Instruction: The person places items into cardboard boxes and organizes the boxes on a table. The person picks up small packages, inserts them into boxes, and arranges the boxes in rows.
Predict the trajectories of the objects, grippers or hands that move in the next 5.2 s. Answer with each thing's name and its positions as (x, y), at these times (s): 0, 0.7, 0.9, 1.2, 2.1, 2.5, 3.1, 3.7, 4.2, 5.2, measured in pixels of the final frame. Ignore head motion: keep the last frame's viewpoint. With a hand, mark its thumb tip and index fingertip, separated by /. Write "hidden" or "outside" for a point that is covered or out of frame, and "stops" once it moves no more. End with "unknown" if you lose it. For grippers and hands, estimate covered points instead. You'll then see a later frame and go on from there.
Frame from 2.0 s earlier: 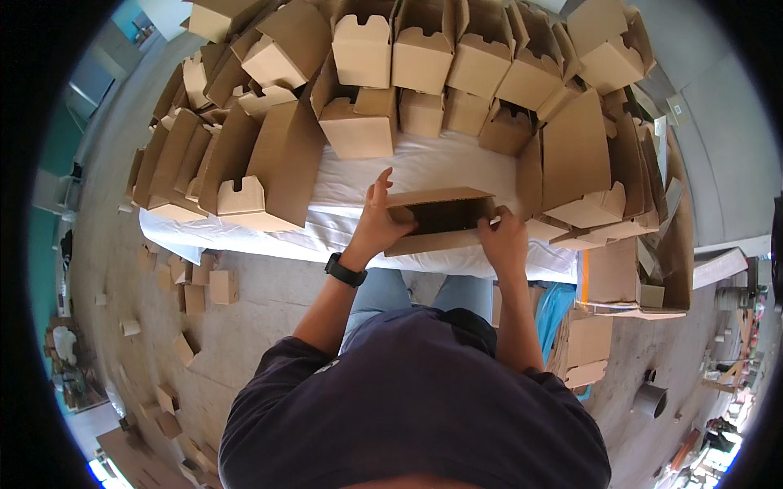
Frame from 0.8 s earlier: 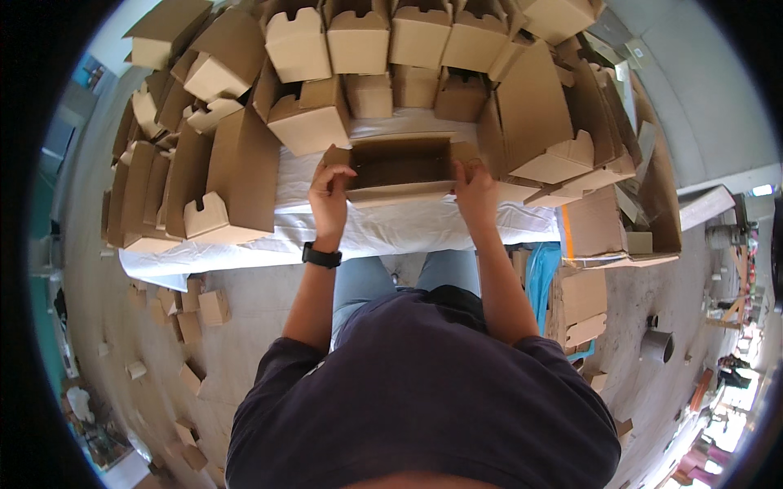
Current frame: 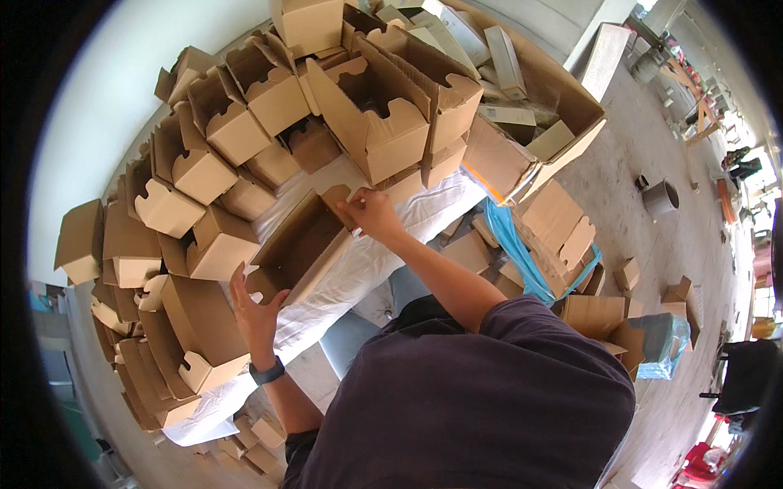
small white wrapped package: hidden hidden hidden hidden hidden (484, 77) (544, 57) (373, 212) (316, 260) (316, 260)
left hand: (282, 287)/(247, 266) (283, 287)/(274, 266) (290, 294)/(273, 263) (291, 299)/(264, 262) (291, 292)/(269, 264) (289, 293)/(268, 265) (296, 295)/(273, 263) (303, 288)/(276, 260) stops
right hand: (339, 205)/(353, 211) (339, 212)/(353, 216) (344, 217)/(357, 216) (399, 254)/(392, 238) (477, 103)/(476, 79) (483, 98)/(480, 88) (559, 54)/(548, 50) (350, 250)/(325, 206) (350, 227)/(342, 199) (343, 233)/(330, 199)

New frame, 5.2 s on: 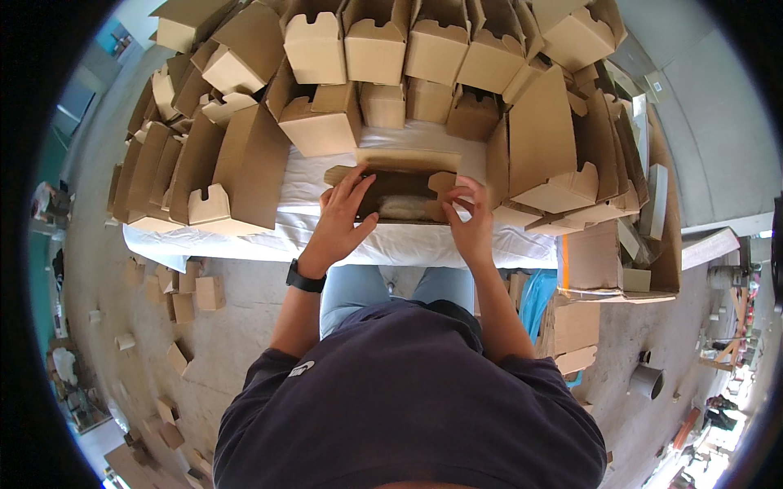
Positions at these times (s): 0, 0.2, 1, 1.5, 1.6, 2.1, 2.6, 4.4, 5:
narrow brown cardboard box: (403, 189) (392, 191) (405, 186) (406, 185) (406, 186) (396, 192) (401, 193) (404, 206) (404, 209)
small white wrapped package: (405, 209) (405, 209) (405, 209) (405, 209) (405, 209) (405, 209) (405, 209) hidden (404, 232)
left hand: (374, 217)/(372, 180) (371, 217)/(368, 200) (387, 220)/(378, 216) (389, 219)/(378, 217) (389, 220)/(378, 218) (374, 220)/(367, 206) (352, 229)/(327, 189) (370, 218)/(361, 194) (360, 203)/(360, 188)
right hand: (442, 206)/(459, 173) (444, 203)/(468, 158) (458, 200)/(461, 177) (462, 202)/(453, 186) (463, 204)/(452, 186) (454, 206)/(447, 188) (463, 215)/(450, 191) (442, 212)/(444, 199) (443, 215)/(458, 171)

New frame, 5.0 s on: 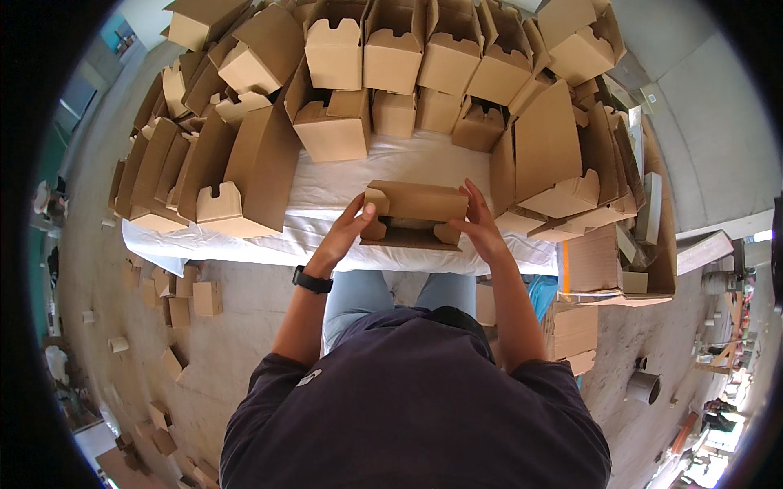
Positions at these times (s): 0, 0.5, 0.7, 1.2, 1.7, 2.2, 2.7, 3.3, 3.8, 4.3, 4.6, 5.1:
narrow brown cardboard box: (414, 215) (412, 202) (414, 198) (398, 209) (379, 202) (369, 204) (379, 194) (372, 199) (384, 203) (378, 182) (374, 188) (353, 169)
small white wrapped package: (412, 237) (412, 213) (411, 208) (389, 220) (375, 217) (359, 214) hidden hidden hidden hidden hidden (320, 173)
left hand: (372, 207)/(370, 194) (367, 204)/(358, 190) (379, 222)/(363, 191) (379, 237)/(384, 214) (350, 227)/(373, 205) (342, 220)/(363, 199) (346, 214)/(372, 198) (340, 221)/(372, 207) (357, 248)/(389, 231) (346, 230)/(370, 214) (338, 236)/(364, 220) (316, 205)/(352, 186)
right hand: (450, 221)/(465, 180) (435, 202)/(456, 171) (435, 199)/(457, 169) (431, 224)/(441, 204) (410, 264)/(426, 202) (409, 259)/(395, 228) (408, 256)/(408, 240) (405, 260)/(413, 258) (416, 267)/(418, 249) (425, 254)/(420, 245) (405, 261)/(407, 251) (401, 256)/(386, 243)

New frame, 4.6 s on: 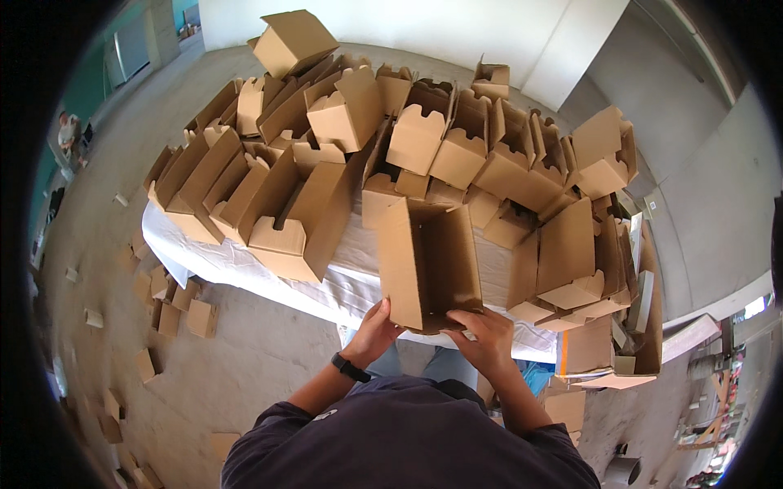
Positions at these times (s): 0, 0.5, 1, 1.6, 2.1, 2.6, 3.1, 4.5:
narrow brown cardboard box: (428, 264) (422, 244) (437, 269) (577, 149) (479, 28) (439, 18) (398, 50) (549, 88)
left hand: (384, 298)/(406, 290) (378, 266)/(407, 258) (387, 294)/(418, 285) (386, 241)/(416, 234) (386, 293)/(389, 285) (387, 303)/(390, 299) (385, 301)/(388, 297) (380, 297)/(383, 293)
right hand: (447, 329)/(453, 321) (454, 323)/(450, 310) (462, 334)/(455, 317) (586, 221)/(591, 220) (501, 59)/(522, 53) (446, 35)/(462, 24) (400, 57)/(405, 48) (558, 106)/(568, 97)

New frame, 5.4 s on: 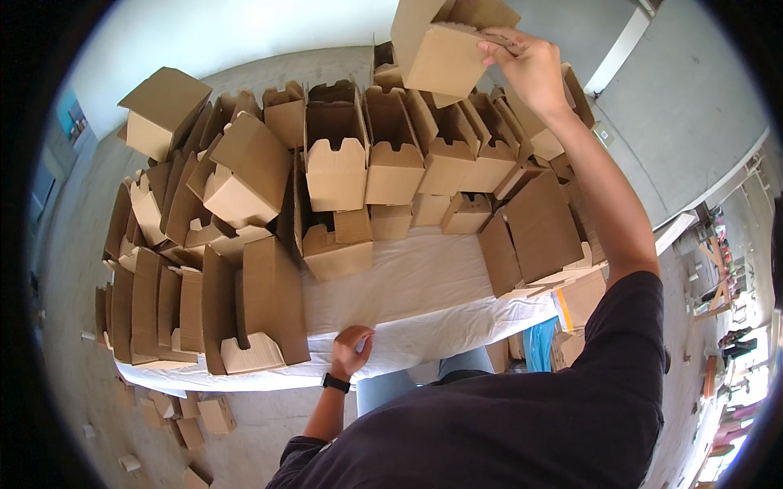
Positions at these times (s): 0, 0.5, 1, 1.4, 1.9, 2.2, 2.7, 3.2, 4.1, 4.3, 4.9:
narrow brown cardboard box: (450, 44) (414, 63) (413, 75) (410, 72) (386, 65) stops
open brown cardboard box: (181, 306) (181, 306) (181, 306) (181, 306) (181, 306) (181, 306) (188, 305) (160, 437) (447, 332) stops
right hand: (483, 44)/(483, 35) (435, 63)/(435, 54) (429, 87)/(433, 74) (431, 90)/(429, 57) (457, 66)/(467, 32) (554, 179)/(573, 145) (501, 297)/(500, 282) (508, 313)/(507, 300) (475, 329)/(483, 302) (481, 330)/(492, 299) (464, 354)/(488, 298)

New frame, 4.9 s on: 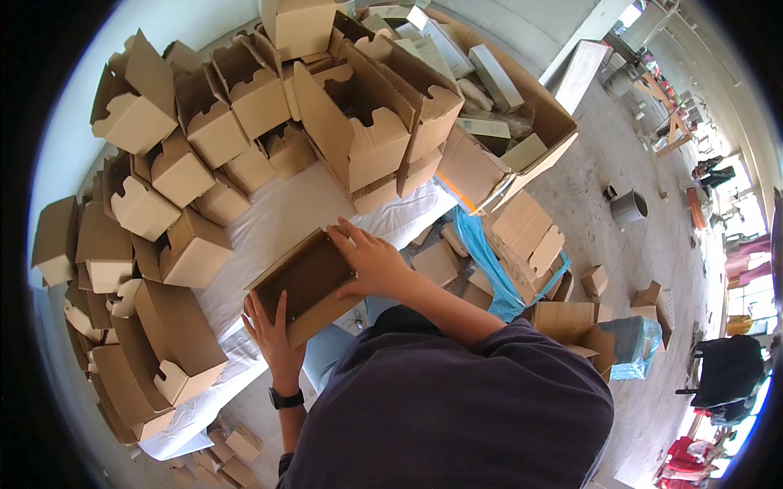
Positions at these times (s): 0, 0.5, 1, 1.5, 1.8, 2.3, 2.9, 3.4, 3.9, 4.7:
small white wrapped package: (475, 94) (475, 94) (464, 94) (470, 96) (466, 94) (543, 82) (297, 282) (318, 283) stops
left hand: (303, 326)/(283, 292) (290, 321)/(278, 299) (286, 322)/(278, 302) (288, 321)/(280, 301) (288, 323)/(280, 305) (290, 318)/(283, 297) (291, 314)/(267, 286) (289, 319)/(271, 289) (290, 318)/(272, 289) (300, 315)/(270, 300)
right hand: (342, 294)/(333, 225) (432, 206)/(418, 192) (468, 105)/(474, 98) (475, 103)/(481, 97) (469, 107)/(480, 95) (556, 72)/(552, 70) (315, 272)/(292, 253) (366, 233)/(359, 225) (338, 252)/(329, 213) (341, 246)/(338, 239)

